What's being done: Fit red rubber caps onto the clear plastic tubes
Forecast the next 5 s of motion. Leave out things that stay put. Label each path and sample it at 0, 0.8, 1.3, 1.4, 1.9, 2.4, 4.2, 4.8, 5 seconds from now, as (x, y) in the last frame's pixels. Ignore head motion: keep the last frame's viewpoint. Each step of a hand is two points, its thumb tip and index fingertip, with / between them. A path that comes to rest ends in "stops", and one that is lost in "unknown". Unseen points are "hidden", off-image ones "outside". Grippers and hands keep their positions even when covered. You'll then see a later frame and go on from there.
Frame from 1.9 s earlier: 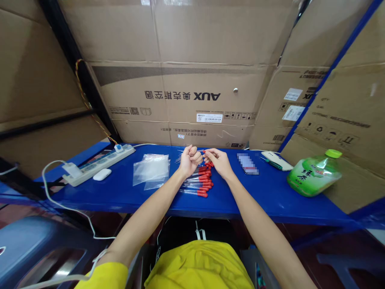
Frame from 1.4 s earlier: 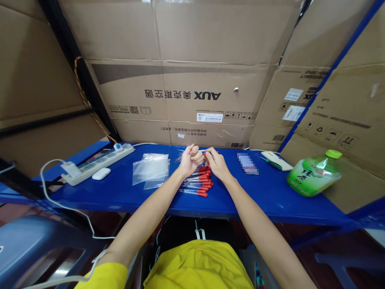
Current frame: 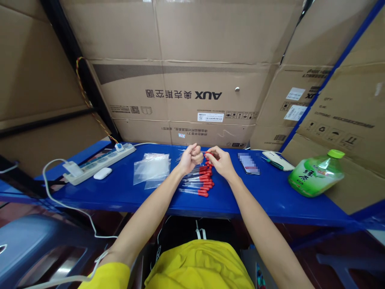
clear plastic tube: (195, 152) (194, 153) (196, 152) (197, 151) (195, 150) (194, 151) (195, 151) (193, 165) hidden
red rubber cap: (208, 153) (206, 154) (208, 152) (208, 151) (207, 151) (205, 152) (208, 154) (205, 166) hidden
left hand: (197, 144)/(192, 154) (197, 146)/(193, 154) (193, 140)/(195, 152) (187, 138)/(196, 151) (182, 138)/(192, 149) (185, 141)/(192, 150) (184, 145)/(188, 149) (197, 160)/(196, 160) (198, 165)/(197, 164)
right hand: (206, 155)/(207, 155) (204, 157)/(205, 157) (206, 154)/(206, 154) (207, 154)/(207, 153) (205, 154)/(206, 152) (205, 154)/(206, 155) (206, 154)/(206, 153) (203, 167)/(203, 169) (206, 157)/(206, 162)

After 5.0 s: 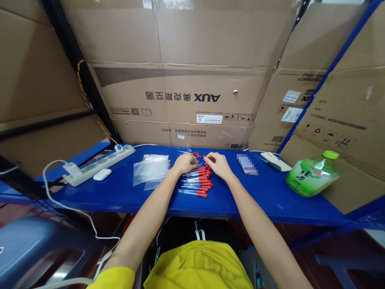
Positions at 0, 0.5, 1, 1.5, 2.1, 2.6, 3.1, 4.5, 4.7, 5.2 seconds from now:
clear plastic tube: hidden hidden hidden (199, 156) (206, 149) (201, 154) (192, 153) stops
red rubber cap: hidden hidden hidden hidden hidden hidden (213, 165) (208, 153) stops
left hand: (197, 166)/(196, 164) (197, 166)/(198, 167) (196, 167)/(197, 168) (201, 161)/(202, 159) (201, 148)/(202, 150) (199, 144)/(205, 155) (195, 146)/(198, 154) (201, 150)/(201, 151) stops
right hand: (205, 158)/(205, 163) (210, 154)/(210, 158) (210, 154)/(210, 159) (205, 156)/(205, 158) (217, 147)/(216, 148) (208, 153)/(208, 155) (213, 165)/(220, 162) (206, 156)/(207, 155) stops

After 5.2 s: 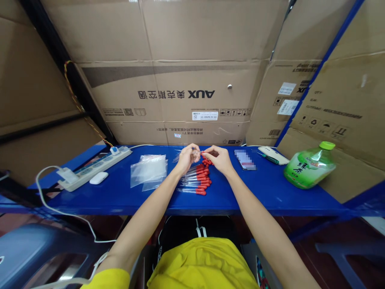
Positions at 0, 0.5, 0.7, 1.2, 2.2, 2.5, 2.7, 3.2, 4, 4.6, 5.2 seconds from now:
left hand: (196, 150)/(198, 151) (196, 151)/(196, 153) (196, 152)/(196, 154) (195, 150)/(196, 153) (199, 151)/(200, 150) (199, 148)/(198, 153) (200, 148)/(194, 158) (201, 148)/(192, 158) (185, 138)/(198, 146) (180, 139)/(190, 148) (182, 141)/(191, 149)

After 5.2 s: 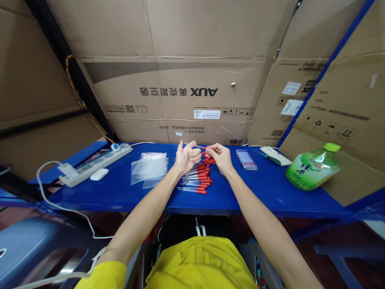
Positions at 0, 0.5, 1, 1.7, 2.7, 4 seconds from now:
right hand: (206, 149)/(208, 150) (206, 149)/(208, 150) (206, 149)/(208, 151) (205, 149)/(207, 151) (205, 149)/(206, 151) (205, 150)/(205, 159)

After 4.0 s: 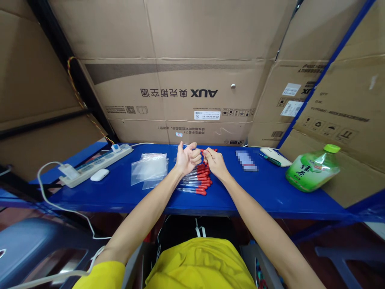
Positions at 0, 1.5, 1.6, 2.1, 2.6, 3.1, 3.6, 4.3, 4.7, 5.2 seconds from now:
clear plastic tube: (192, 149) (194, 149) (195, 149) (190, 165) hidden hidden hidden hidden hidden hidden
red rubber cap: (205, 151) (207, 151) (207, 151) (202, 162) hidden hidden hidden hidden hidden hidden
right hand: (205, 151)/(205, 160) (206, 151)/(205, 152) (206, 152)/(205, 152) (201, 165)/(199, 165) (206, 155)/(205, 158) (206, 152)/(206, 154) (207, 152)/(207, 153) (213, 159)/(213, 158) (218, 157)/(216, 154) (211, 154)/(211, 151)

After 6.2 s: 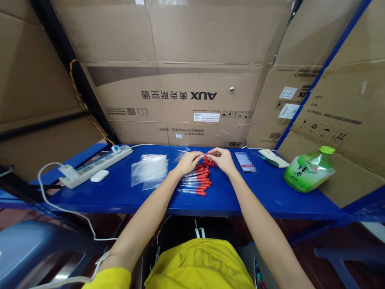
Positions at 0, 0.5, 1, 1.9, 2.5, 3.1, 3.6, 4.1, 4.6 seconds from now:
clear plastic tube: (196, 156) (197, 156) (195, 156) (195, 157) (197, 153) (196, 153) (200, 147) (193, 150) (189, 151)
red rubber cap: (207, 155) (207, 155) (206, 155) (206, 157) (209, 152) (208, 153) (213, 149) (206, 152) (201, 154)
left hand: (204, 156)/(206, 158) (204, 157)/(207, 158) (204, 157)/(206, 157) (204, 158)/(205, 161) (203, 153)/(205, 154) (205, 154)/(206, 155) (188, 139)/(198, 142) (181, 140)/(188, 151) (181, 140)/(184, 150)
right hand: (206, 156)/(208, 155) (206, 158)/(208, 156) (206, 159)/(207, 154) (205, 159)/(205, 159) (208, 154)/(208, 153) (207, 155)/(207, 153) (210, 150)/(211, 148) (202, 155)/(203, 153) (203, 156)/(203, 162)

